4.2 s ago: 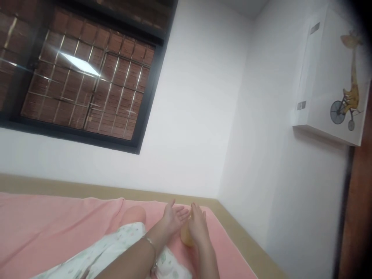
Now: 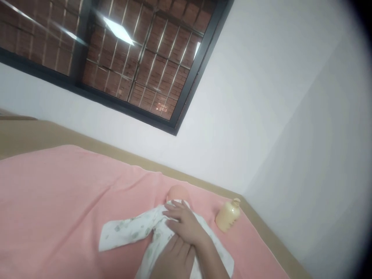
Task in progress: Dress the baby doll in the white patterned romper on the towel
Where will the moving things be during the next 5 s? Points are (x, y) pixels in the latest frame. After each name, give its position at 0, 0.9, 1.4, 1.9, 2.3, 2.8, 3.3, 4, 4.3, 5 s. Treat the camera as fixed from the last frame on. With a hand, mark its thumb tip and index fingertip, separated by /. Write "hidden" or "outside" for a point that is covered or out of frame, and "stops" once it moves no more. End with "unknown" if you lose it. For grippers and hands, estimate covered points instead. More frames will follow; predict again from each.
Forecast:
left hand: (193, 258)/(199, 240) outside/(207, 270) unknown
right hand: (169, 222)/(164, 213) (173, 233)/(164, 224) (169, 244)/(164, 226) (171, 242)/(163, 230) (179, 226)/(179, 207) (181, 220)/(175, 207) (178, 231)/(166, 221) (185, 223)/(183, 205) (184, 242)/(181, 211) (183, 246)/(181, 213)

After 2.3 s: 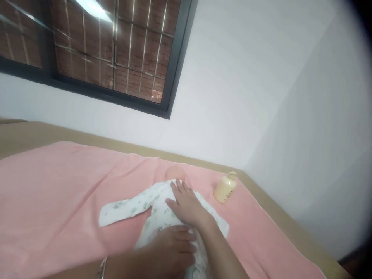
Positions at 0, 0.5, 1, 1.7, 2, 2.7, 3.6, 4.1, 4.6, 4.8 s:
left hand: (191, 270)/(193, 271) (187, 267)/(188, 273) (188, 269)/(188, 271) (187, 269)/(189, 270) (187, 268)/(190, 269) (187, 268)/(189, 269) (187, 267)/(191, 267) (189, 268)/(191, 268) (188, 267)/(193, 267) (184, 245)/(192, 228)
right hand: (168, 201)/(170, 185) (171, 195)/(166, 185) (166, 205)/(155, 198) (175, 198)/(174, 183) (173, 214)/(170, 188) (172, 217)/(171, 190) (168, 211)/(169, 189) (175, 214)/(175, 187) (176, 195)/(176, 183) (178, 195)/(177, 183)

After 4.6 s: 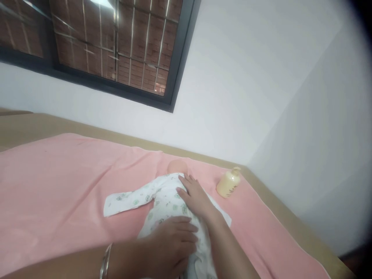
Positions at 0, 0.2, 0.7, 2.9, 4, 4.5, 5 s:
left hand: (191, 257)/(195, 257) (187, 237)/(195, 221) (178, 186)/(171, 180) (182, 157)/(178, 146) (165, 151)/(164, 135) unknown
right hand: (179, 188)/(179, 176) (181, 188)/(180, 176) (181, 182)/(182, 179) (184, 171)/(168, 157) (185, 203)/(168, 173) (238, 184)/(211, 162) unknown

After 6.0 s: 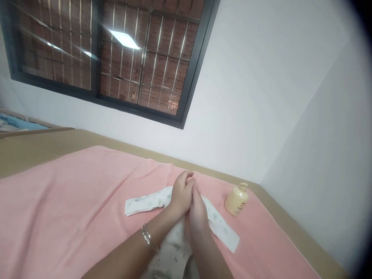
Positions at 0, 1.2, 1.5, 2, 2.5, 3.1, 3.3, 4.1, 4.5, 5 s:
left hand: (191, 179)/(194, 174) (187, 192)/(179, 192) (186, 188)/(180, 193) (183, 188)/(178, 189) (184, 188)/(179, 195) (183, 188)/(179, 196) (185, 190)/(180, 197) (188, 195)/(183, 195) (184, 190)/(180, 196) (185, 194)/(181, 197)

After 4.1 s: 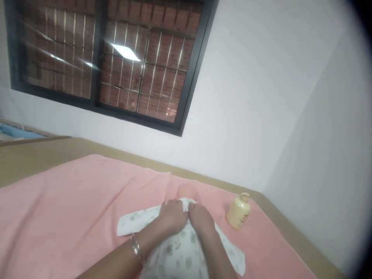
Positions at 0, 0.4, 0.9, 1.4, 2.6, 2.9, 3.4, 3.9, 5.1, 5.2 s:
left hand: (188, 208)/(182, 208) (183, 202)/(179, 208) (184, 207)/(180, 209) (180, 223)/(180, 217) (188, 213)/(181, 211) (186, 203)/(179, 210) (184, 212)/(181, 215) (186, 209)/(180, 211) (188, 202)/(181, 204) (188, 201)/(181, 204)
right hand: (191, 208)/(191, 212) (192, 207)/(191, 213) (193, 207)/(193, 215) (195, 201)/(194, 212) stops

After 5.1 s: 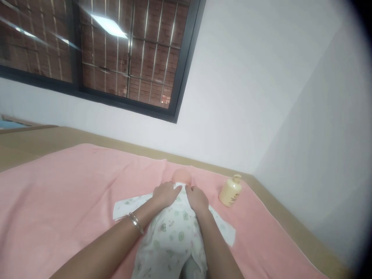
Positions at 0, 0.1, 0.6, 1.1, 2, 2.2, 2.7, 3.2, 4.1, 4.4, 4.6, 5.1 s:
left hand: (181, 185)/(175, 188) (181, 185)/(175, 188) (180, 185)/(174, 188) (180, 185)/(174, 188) (179, 186)/(174, 189) (179, 185)/(174, 190) (180, 187)/(175, 192) (181, 190)/(175, 194) (177, 183)/(175, 189) (179, 194)/(176, 194) (179, 188)/(176, 191) (183, 195)/(179, 193)

